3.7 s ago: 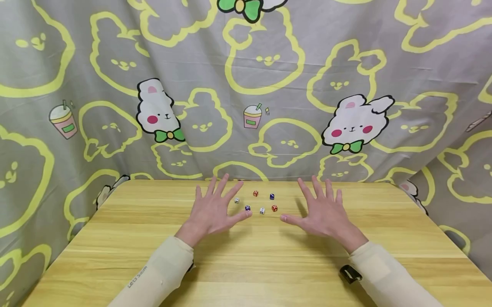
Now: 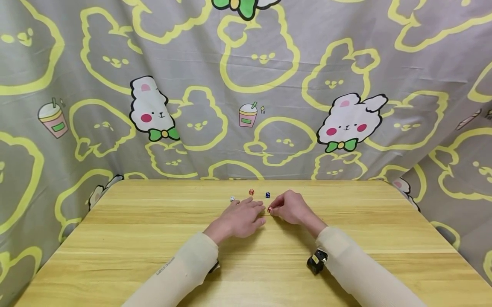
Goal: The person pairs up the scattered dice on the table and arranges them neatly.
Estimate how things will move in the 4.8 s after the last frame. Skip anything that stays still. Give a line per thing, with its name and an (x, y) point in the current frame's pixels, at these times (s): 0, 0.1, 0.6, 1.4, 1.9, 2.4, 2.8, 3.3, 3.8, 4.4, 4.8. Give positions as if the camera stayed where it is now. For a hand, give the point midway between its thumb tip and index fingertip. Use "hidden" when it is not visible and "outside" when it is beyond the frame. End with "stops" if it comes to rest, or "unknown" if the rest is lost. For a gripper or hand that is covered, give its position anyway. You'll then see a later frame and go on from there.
red die: (269, 210) (269, 211) (267, 217) (263, 228) (260, 238) (260, 244) stops
left hand: (266, 216) (266, 217) (263, 227) (262, 234) (260, 244) (259, 251) stops
right hand: (271, 213) (271, 215) (269, 222) (264, 233) (261, 243) (260, 250) stops

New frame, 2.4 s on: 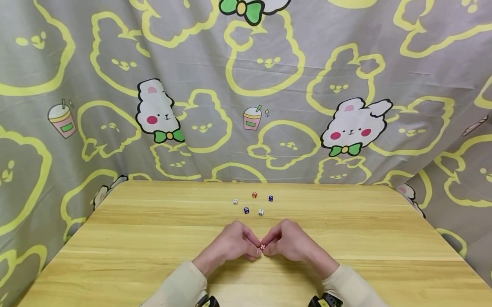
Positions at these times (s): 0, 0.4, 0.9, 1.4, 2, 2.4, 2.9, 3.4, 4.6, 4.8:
right hand: (263, 253) (262, 254) (263, 254) (262, 255) (263, 256) (264, 256) (263, 256) (264, 256) (270, 218) (270, 208)

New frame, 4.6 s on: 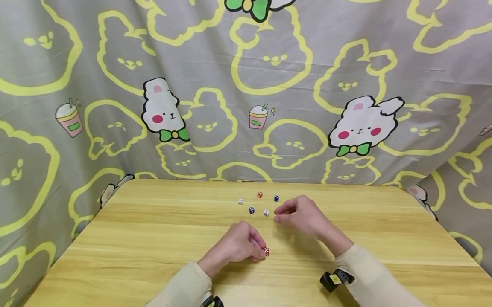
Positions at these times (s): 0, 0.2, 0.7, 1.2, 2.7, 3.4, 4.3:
right hand: (275, 219) (276, 208) (272, 197) (268, 189) (263, 193) (261, 198) (260, 198)

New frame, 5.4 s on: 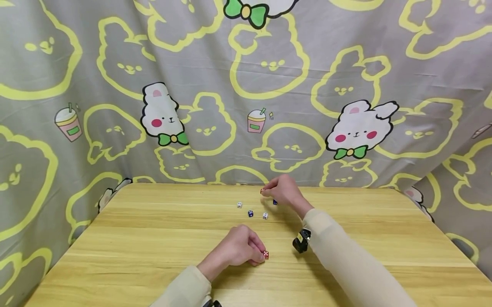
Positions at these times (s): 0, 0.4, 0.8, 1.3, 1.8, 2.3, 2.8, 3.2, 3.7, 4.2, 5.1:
red die: (262, 191) (267, 193) (267, 196) (271, 201) (274, 211) (273, 225) (273, 243) (271, 250) stops
right hand: (263, 194) (267, 194) (267, 198) (270, 203) (273, 213) (275, 228) (274, 248) (272, 256) stops

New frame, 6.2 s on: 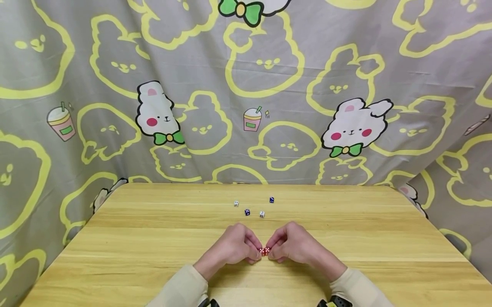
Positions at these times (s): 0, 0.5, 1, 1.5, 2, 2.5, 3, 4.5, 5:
left hand: (261, 258) (261, 258) (256, 247) (249, 230) (242, 214) (237, 202) (236, 201) (236, 206) (236, 206)

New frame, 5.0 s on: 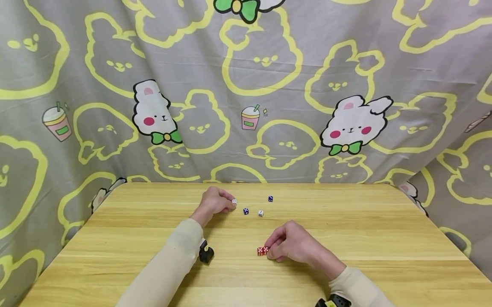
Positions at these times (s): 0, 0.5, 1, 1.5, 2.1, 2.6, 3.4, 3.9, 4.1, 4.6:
white die: (234, 202) (233, 202) (237, 205) (246, 214) (254, 224) (257, 232) (259, 237) stops
left hand: (235, 205) (234, 205) (238, 209) (248, 217) (256, 228) (259, 237) (260, 243) stops

